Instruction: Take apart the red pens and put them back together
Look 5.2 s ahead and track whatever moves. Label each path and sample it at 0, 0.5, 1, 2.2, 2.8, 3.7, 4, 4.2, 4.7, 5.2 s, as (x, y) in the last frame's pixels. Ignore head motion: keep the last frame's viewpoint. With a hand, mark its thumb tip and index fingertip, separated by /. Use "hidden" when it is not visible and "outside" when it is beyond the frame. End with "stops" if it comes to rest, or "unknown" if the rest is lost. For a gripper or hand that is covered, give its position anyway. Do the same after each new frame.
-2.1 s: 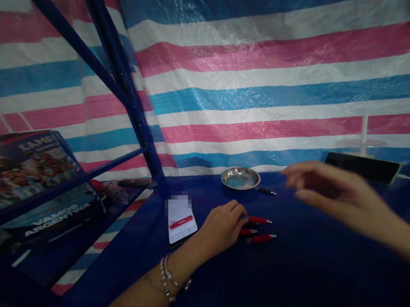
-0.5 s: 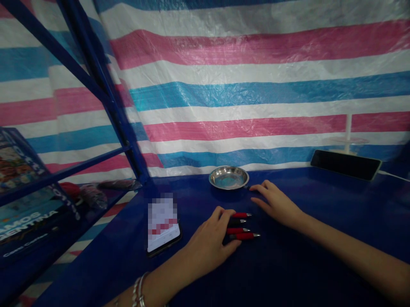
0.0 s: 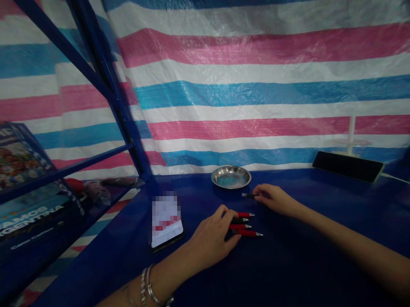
red pen: (248, 234) (247, 232) (247, 232) (242, 232) (240, 229) (237, 229) (238, 229) (238, 229) (237, 230) (241, 217)
red pen: (242, 215) (242, 215) (245, 210) (236, 224) stops
black pen: (251, 195) (250, 214) hidden (237, 215) (238, 212) (233, 213) stops
left hand: (239, 237)/(241, 220) (242, 237)/(245, 226) (241, 236)/(241, 226) (243, 241)/(242, 208) (238, 235)/(241, 212) (239, 235)/(240, 213) (238, 236)/(240, 212) (237, 237)/(237, 212) (238, 239)/(236, 212) (236, 219)/(232, 222)
right hand: (256, 197)/(255, 198) (254, 220)/(248, 216) (255, 210)/(255, 213) (255, 234)/(250, 230) (246, 224)/(242, 212) (246, 224)/(237, 212) (248, 224)/(244, 216) (252, 233)/(253, 227) (252, 229)/(251, 228) (253, 217)/(253, 220)

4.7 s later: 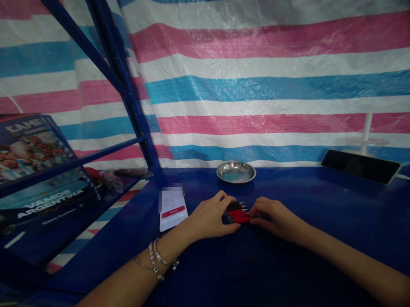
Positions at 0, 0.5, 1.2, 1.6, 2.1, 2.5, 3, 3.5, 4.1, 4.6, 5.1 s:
red pen: (238, 220) (243, 209) (243, 205) (243, 205) (244, 206) (245, 211) (245, 230) (246, 229) (242, 226) stops
red pen: (237, 216) (241, 215) (241, 215) (241, 215) (241, 215) (241, 215) (241, 215) (241, 215) (241, 215) (240, 216) (243, 208)
silver pen tip: hidden hidden hidden hidden hidden (260, 199) (273, 199) hidden hidden hidden hidden
left hand: (239, 229)/(239, 204) (238, 210)/(235, 213) (237, 206)/(234, 213) (237, 206)/(235, 211) (237, 207)/(235, 213) (240, 211)/(235, 219) (238, 236)/(234, 233) (240, 233)/(235, 231) (234, 231)/(231, 228) (238, 222)/(233, 216) (238, 211)/(233, 214)
right hand: (253, 221)/(252, 220) (255, 209)/(255, 212) (254, 207)/(257, 213) (253, 207)/(255, 216) (254, 206)/(255, 214) (262, 200)/(259, 201) (280, 201)/(274, 201) (278, 198)/(275, 201) (259, 209)/(257, 208) (253, 214)/(251, 215) (256, 207)/(254, 209)

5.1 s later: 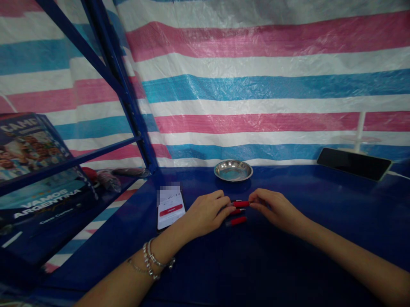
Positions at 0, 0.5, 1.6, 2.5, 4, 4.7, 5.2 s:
red pen: (239, 205) (240, 203) (240, 198) (240, 220) (240, 225) stops
red pen: (234, 212) (234, 212) (234, 212) (234, 212) (244, 206) stops
left hand: (234, 208)/(229, 211) (234, 205)/(227, 212) (233, 196)/(227, 224) (230, 235)/(226, 236) (234, 210)/(231, 213) (234, 207)/(233, 209) (236, 208)/(232, 216)
right hand: (252, 204)/(251, 207) (249, 208)/(251, 207) (261, 197)/(258, 198) (279, 199)/(285, 198) (252, 209)/(252, 208) (253, 201)/(257, 209) (251, 203)/(251, 204)

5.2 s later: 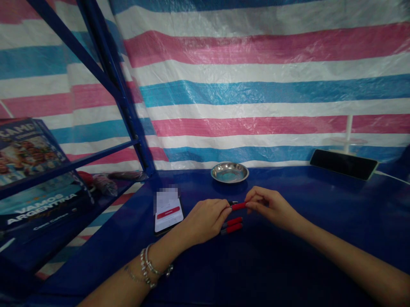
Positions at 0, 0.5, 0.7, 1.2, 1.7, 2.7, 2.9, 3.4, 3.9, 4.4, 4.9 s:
red pen: (238, 206) (230, 207) (226, 211) (228, 220) (227, 220) (235, 216) stops
black pen: (230, 208) (230, 208) (230, 208) (230, 208) (230, 208) (230, 209) (228, 207) (227, 202) (233, 200) (238, 204) (236, 205)
black pen: (231, 202) (231, 202) (231, 202) (231, 202) (231, 202) (229, 204) (226, 194) stops
silver pen tip: (247, 204) (267, 199) (270, 200) (278, 203) (284, 205) stops
left hand: (231, 210)/(229, 217) (225, 208)/(218, 214) (220, 212)/(215, 217) (227, 224)/(218, 217) (229, 241)/(223, 220) (229, 220)/(226, 209) (218, 211)/(216, 206) (221, 212)/(219, 210) (225, 205)/(224, 205) (229, 208)/(228, 208) (228, 207)/(227, 211)
right hand: (246, 204)/(246, 205) (268, 200)/(268, 199) (282, 202)/(279, 203) (285, 205)/(281, 203) (281, 200)/(284, 198) (242, 222)/(240, 213) (244, 216)/(242, 211) (245, 239)/(237, 212) (241, 218)/(245, 211) (247, 199)/(254, 214) (245, 208)/(249, 209)

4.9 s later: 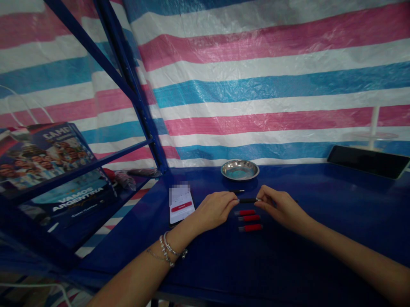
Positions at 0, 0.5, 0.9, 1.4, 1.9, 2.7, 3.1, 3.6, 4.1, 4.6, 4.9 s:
black pen: (237, 192) (237, 192) (237, 192) (237, 192) (237, 192) (237, 192) (237, 192) (236, 188) (232, 189) (234, 188) (253, 187)
silver pen tip: (257, 200) (257, 197) (257, 198) (261, 198) (310, 185) hidden hidden hidden hidden hidden hidden
left hand: (238, 202)/(237, 206) (238, 200)/(236, 205) (239, 203)/(237, 208) (237, 196)/(234, 212) (232, 204)/(229, 205) (233, 204)/(230, 206) (235, 201)/(232, 202) (240, 190)/(240, 185) (227, 191)/(227, 189) (227, 189)/(226, 190) (242, 189)/(241, 189)
right hand: (256, 203)/(260, 205) (256, 201)/(257, 199) (257, 200)/(256, 197) (261, 199)/(259, 199) (315, 186)/(310, 187) (305, 194)/(302, 188) (297, 192)/(294, 186) (278, 195)/(274, 191) (277, 196)/(274, 193) (273, 192)/(272, 191) (272, 184)/(273, 192)

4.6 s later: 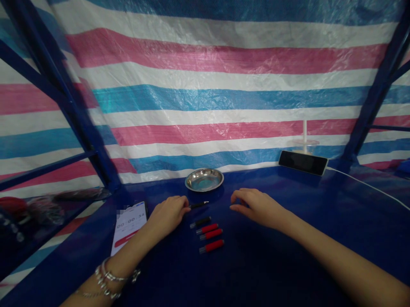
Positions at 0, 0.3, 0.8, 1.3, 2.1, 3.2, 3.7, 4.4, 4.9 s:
black pen: (197, 206) (215, 204) (217, 207) (216, 209) (217, 209) (218, 207) stops
left hand: (189, 208)/(188, 210) (202, 208)/(203, 207) (205, 212)/(207, 210) (203, 217)/(206, 217) (205, 218)/(207, 219) (208, 213)/(207, 222) stops
right hand: (233, 207)/(233, 204) (231, 198)/(233, 206) (228, 202)/(233, 213) (227, 206)/(229, 211) (227, 205)/(232, 212) (228, 203)/(234, 211) (228, 200)/(236, 213) (228, 205)/(228, 204) (229, 205)/(228, 203)

